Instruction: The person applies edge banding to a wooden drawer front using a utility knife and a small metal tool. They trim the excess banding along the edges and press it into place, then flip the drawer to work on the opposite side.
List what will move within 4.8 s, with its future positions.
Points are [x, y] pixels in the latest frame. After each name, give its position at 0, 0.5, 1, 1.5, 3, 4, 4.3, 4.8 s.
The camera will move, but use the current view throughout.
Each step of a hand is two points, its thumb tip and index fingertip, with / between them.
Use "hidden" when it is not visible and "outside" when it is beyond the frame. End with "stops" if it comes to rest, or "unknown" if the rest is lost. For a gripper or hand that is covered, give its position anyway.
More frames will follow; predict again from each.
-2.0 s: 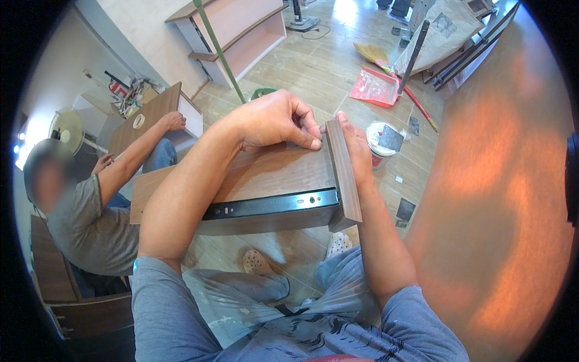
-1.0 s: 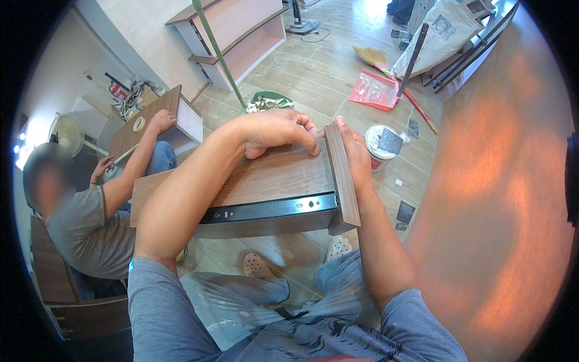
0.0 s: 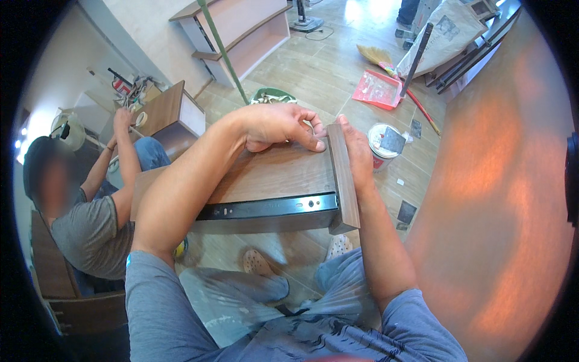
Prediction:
wooden drawer with black metal slide rail: [251, 190] [288, 189] [288, 194] [264, 195] [263, 197] stops
black and silver folding utility knife tool: hidden [394, 233] [382, 233] [394, 233] [434, 196] [239, 193] [217, 207] [241, 189]
left hand: [323, 150]/[320, 137] [318, 149]/[323, 138] [320, 158]/[316, 144] [326, 158]/[319, 145] [321, 153]/[322, 146] [315, 151]/[310, 153] [318, 147]/[314, 144] [315, 149]/[312, 148]
right hand: [345, 115]/[321, 134] [408, 165]/[402, 171] [377, 243]/[385, 234] [389, 245]/[392, 242] [437, 197]/[438, 188] [329, 130]/[339, 96] [327, 126]/[334, 88] [337, 120]/[343, 88]

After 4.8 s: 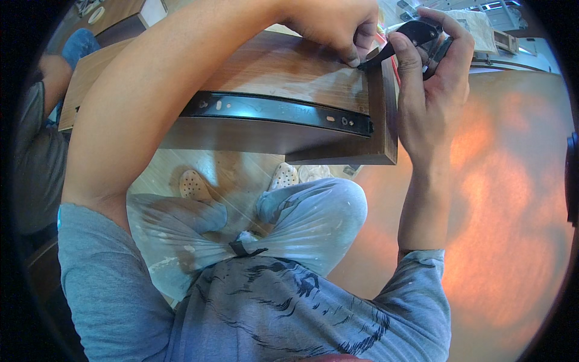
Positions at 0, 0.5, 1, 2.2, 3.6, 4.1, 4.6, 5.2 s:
black and silver folding utility knife tool: [416, 38] [457, 49] [492, 73] [426, 76] [468, 60] [447, 44] [422, 26] [451, 40]
left hand: [351, 55]/[344, 53] [350, 59]/[351, 61] [355, 88]/[349, 80] [356, 60]/[348, 54] [357, 62]/[349, 55] [352, 68]/[349, 60] [342, 65]/[342, 60] [342, 64]/[345, 59]
right hand: [405, 39]/[427, 17] [440, 42]/[465, 21] [489, 66]/[509, 57] [405, 79]/[438, 46] [458, 52]/[475, 38] [433, 43]/[453, 29] [412, 25]/[430, 8] [438, 34]/[454, 20]

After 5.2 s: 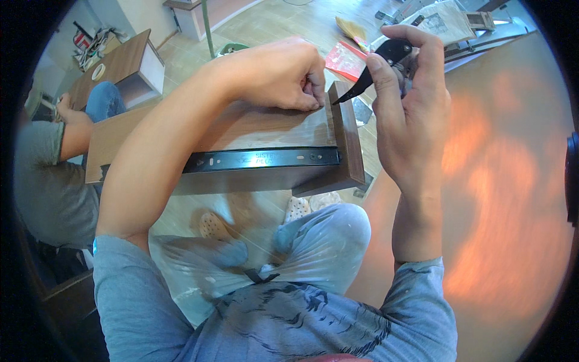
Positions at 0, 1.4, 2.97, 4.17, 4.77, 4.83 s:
black and silver folding utility knife tool: [389, 56] [363, 61] [359, 70] [368, 69] stops
right hand: [374, 57]/[388, 35] [354, 64]/[365, 38] [353, 66]/[363, 41] [359, 71]/[368, 46] [354, 77]/[364, 56] [352, 79]/[362, 57]

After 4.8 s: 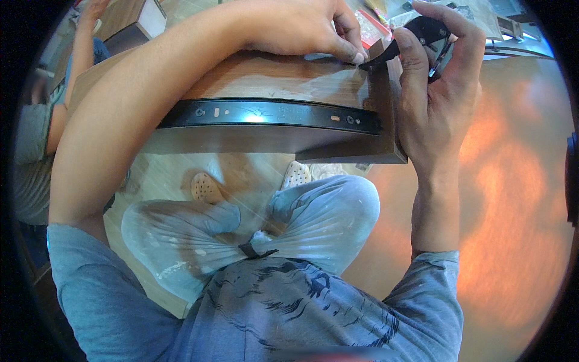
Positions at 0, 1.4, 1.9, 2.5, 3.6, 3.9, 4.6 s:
wooden drawer with black metal slide rail: [249, 100] [247, 102] [243, 101] [242, 103] [253, 90] [252, 92] [254, 86]
black and silver folding utility knife tool: [422, 32] [432, 34] [426, 31] [455, 34] [415, 78] [404, 75] [407, 74]
left hand: [355, 58]/[343, 56] [362, 57]/[355, 48] [360, 59]/[358, 55] [356, 50]/[351, 50] [347, 64]/[337, 57] [343, 66]/[332, 57] [340, 50]/[340, 43]
right hand: [406, 37]/[424, 16] [408, 33]/[430, 6] [403, 29]/[422, 1] [437, 32]/[456, 9] [420, 71]/[427, 70] [409, 68]/[417, 66] [409, 68]/[418, 65]

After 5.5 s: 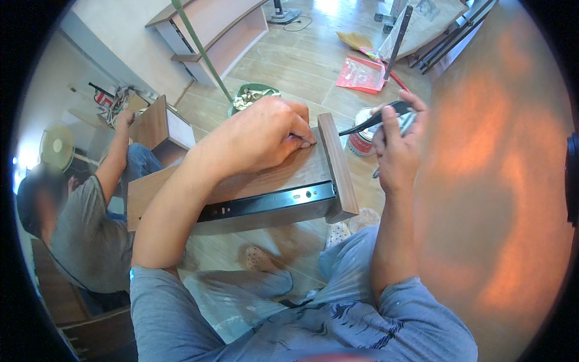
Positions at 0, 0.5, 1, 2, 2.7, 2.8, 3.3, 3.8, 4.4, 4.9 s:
black and silver folding utility knife tool: [385, 115] [322, 106] [311, 106] [314, 104] [306, 107] [297, 114] [305, 106] [295, 113] [305, 98] [314, 79]
left hand: [300, 146]/[307, 142] [302, 136]/[295, 130] [293, 138]/[297, 138] [288, 137]/[284, 138] [288, 133]/[279, 136] [287, 134]/[279, 136] [285, 135]/[277, 138] [284, 135]/[276, 139] [285, 140]/[285, 138] [293, 139]/[296, 138]
right hand: [386, 108]/[399, 94] [312, 110]/[312, 79] [302, 101]/[292, 69] [301, 107]/[296, 77] [293, 113]/[285, 85] [288, 112]/[278, 83] [297, 119]/[289, 92] [287, 113]/[278, 87] [297, 104]/[292, 72] [306, 84]/[304, 61]

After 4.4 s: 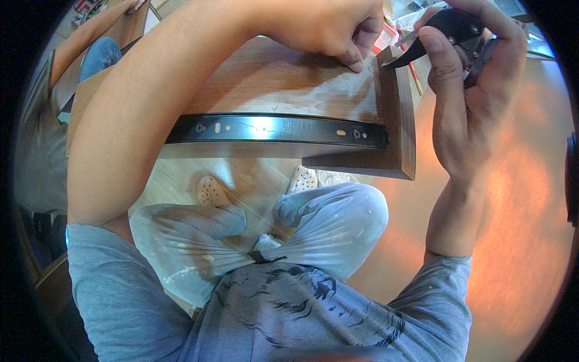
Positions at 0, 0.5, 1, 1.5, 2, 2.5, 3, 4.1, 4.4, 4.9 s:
wooden drawer with black metal slide rail: [259, 111] [258, 111] [260, 110] [264, 108] [267, 108] [273, 105] [273, 104] [269, 104] stops
black and silver folding utility knife tool: [449, 31] [427, 15] [478, 95] [431, 132] [400, 131] [393, 124] [392, 124] [405, 116] stops
left hand: [352, 54]/[348, 52] [358, 58]/[355, 59] [361, 73]/[368, 70] [362, 72]/[358, 66] [360, 75]/[354, 66] [367, 71]/[358, 63] [360, 71]/[351, 65] [366, 71]/[353, 66] [358, 72]/[349, 67] [355, 66]/[355, 63]
right hand: [430, 27]/outside [417, 13]/outside [483, 86]/[490, 78] [432, 132]/[439, 116] [396, 129]/[401, 121] [387, 122]/[390, 121] [386, 122]/[389, 121] [408, 127]/[400, 107] [405, 125]/[402, 103] [396, 129]/[404, 101]

